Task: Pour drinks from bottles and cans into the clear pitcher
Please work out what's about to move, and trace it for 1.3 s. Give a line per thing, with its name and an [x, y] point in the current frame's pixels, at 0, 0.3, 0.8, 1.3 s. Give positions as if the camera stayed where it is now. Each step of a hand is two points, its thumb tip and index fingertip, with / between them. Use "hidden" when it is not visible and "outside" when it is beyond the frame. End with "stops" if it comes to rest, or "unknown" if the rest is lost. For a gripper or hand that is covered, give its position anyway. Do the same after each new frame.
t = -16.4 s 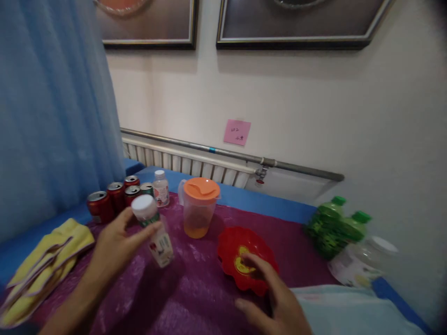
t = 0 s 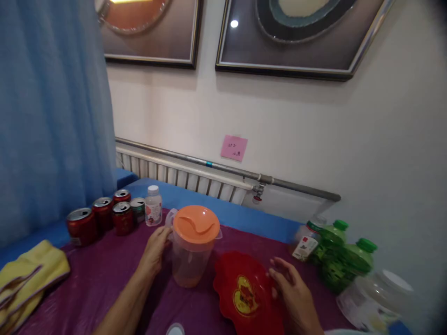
short clear bottle with pink and white label: [154, 207] [154, 207] [154, 211] outside
white bottle cap: [153, 190] [153, 190] [152, 194] [157, 282]
left hand: [171, 224]/[172, 225] [157, 197]/[147, 191] [160, 198]/[151, 195] outside/[166, 287]
right hand: [272, 267]/[273, 260] [276, 274]/[278, 267] [280, 277]/[279, 268] outside/[205, 289]

